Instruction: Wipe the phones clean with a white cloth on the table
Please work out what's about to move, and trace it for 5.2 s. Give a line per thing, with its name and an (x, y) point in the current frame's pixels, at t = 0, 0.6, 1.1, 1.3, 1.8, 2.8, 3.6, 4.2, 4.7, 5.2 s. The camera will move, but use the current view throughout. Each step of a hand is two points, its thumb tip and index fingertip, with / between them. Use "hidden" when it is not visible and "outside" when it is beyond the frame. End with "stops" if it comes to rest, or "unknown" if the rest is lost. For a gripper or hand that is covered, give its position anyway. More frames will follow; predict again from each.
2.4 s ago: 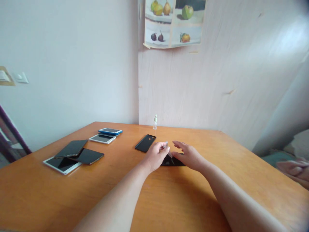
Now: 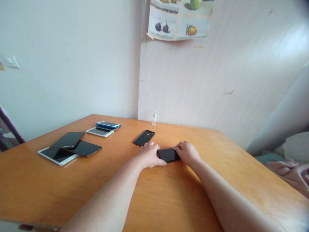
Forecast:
left hand: (166, 166)/(160, 153) (167, 167)/(160, 152) (164, 166)/(162, 147) (165, 165)/(162, 147) (164, 166)/(161, 149) (165, 166)/(162, 152) (163, 165)/(162, 150) (163, 165)/(162, 148) (162, 165)/(162, 148) (164, 166)/(160, 141)
right hand: (175, 147)/(175, 150) (177, 147)/(176, 149) (176, 153)/(175, 152) (167, 160)/(163, 158) (170, 161)/(165, 157) (175, 166)/(172, 167) (182, 158)/(180, 160) (178, 156)/(173, 155) (179, 153)/(174, 152) (168, 161)/(159, 163)

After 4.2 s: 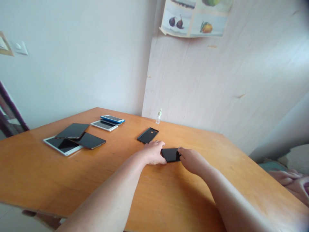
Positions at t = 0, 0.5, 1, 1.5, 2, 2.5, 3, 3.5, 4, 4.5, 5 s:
left hand: (166, 164)/(165, 146) (165, 164)/(165, 146) (167, 164)/(164, 139) (165, 163)/(165, 142) (165, 162)/(165, 146) (166, 162)/(165, 148) (167, 161)/(166, 148) (168, 160)/(165, 149) (168, 161)/(165, 150) (169, 160)/(166, 149) (168, 160)/(166, 148)
right hand: (181, 156)/(177, 154) (183, 153)/(178, 151) (172, 160)/(162, 161) (180, 154)/(176, 152) (179, 152)/(175, 151) (177, 154)/(174, 153) (179, 153)/(174, 152) (184, 154)/(179, 153) (184, 157)/(180, 157) (183, 156)/(177, 154) (176, 151)/(172, 147)

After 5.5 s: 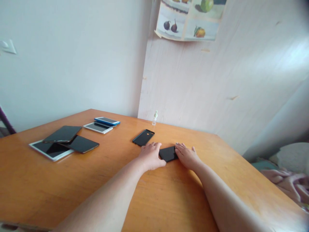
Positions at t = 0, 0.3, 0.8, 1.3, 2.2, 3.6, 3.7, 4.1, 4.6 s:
black smartphone: (169, 153) (174, 150) (173, 151) (172, 152) (171, 154) (172, 150) (174, 148) (173, 146) (171, 147)
small white cloth: hidden hidden hidden (167, 153) (177, 154) (188, 150) (189, 148) (184, 144) (180, 147)
left hand: (164, 163)/(162, 148) (165, 161)/(160, 141) (165, 161)/(160, 141) (167, 163)/(161, 143) (165, 164)/(162, 147) (167, 155)/(163, 154) (167, 151)/(162, 154) (166, 148)/(162, 154) (165, 151)/(163, 151)
right hand: (175, 150)/(172, 147) (163, 154)/(158, 150) (164, 158)/(158, 152) (169, 161)/(164, 156) (178, 161)/(176, 162) (187, 145)/(184, 146) (188, 143)/(185, 144) (185, 139)/(183, 140) (179, 141)/(178, 144)

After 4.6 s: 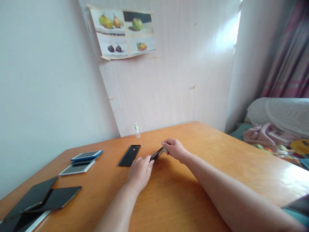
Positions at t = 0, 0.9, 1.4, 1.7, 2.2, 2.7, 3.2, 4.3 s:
black smartphone: (157, 154) (161, 149) (164, 148) (160, 154) (160, 154) (157, 155) (157, 154) (157, 159)
small white cloth: (165, 150) (155, 158) (165, 150) (170, 145) (170, 145) (163, 150) (171, 145) (167, 152)
left hand: (152, 161)/(152, 162) (151, 161)/(151, 165) (152, 161)/(151, 165) (153, 161)/(151, 166) (153, 161)/(152, 166) (152, 160)/(151, 165) (151, 158)/(147, 166) (157, 168)/(150, 161)
right hand: (162, 144)/(162, 148) (156, 151)/(158, 157) (155, 153)/(157, 160) (166, 141)/(169, 148) (168, 140)/(169, 147) (162, 145)/(164, 151) (171, 141)/(170, 142) (168, 147)/(165, 147)

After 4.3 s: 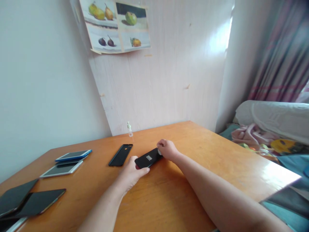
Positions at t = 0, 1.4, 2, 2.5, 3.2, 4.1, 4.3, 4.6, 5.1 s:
black smartphone: (148, 159) (148, 166) (145, 165) (147, 163) (150, 163) (150, 164) (151, 163) (150, 161) (152, 158)
small white cloth: (159, 151) (153, 161) (146, 167) (151, 170) (165, 162) (155, 158) (163, 152) hidden hidden
left hand: (148, 167)/(141, 160) (151, 177)/(142, 163) (151, 177)/(144, 167) (153, 178)/(145, 167) (151, 177)/(143, 167) (151, 177)/(143, 168) (151, 177)/(144, 167) (150, 176)/(142, 164) (151, 176)/(141, 155)
right hand: (160, 146)/(157, 146) (152, 157)/(151, 159) (149, 165)/(148, 168) (153, 167)/(154, 168) (165, 159)/(165, 160) (157, 156)/(155, 158) (162, 150)/(161, 152) (148, 169)/(139, 174) (144, 170)/(138, 169)

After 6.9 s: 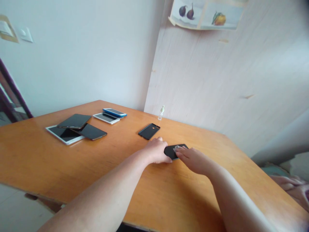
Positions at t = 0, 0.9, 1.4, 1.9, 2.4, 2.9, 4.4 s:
black smartphone: (173, 151) (174, 152) (175, 152) (172, 152) (177, 152) (172, 151) (164, 151)
small white cloth: hidden (179, 142) (185, 152) (173, 146) (187, 145) (178, 150) (175, 148)
left hand: (172, 163)/(167, 151) (171, 162)/(167, 146) (173, 162)/(167, 151) (173, 162)/(167, 151) (170, 161)/(167, 147) (160, 152)/(164, 147) (170, 154)/(162, 146)

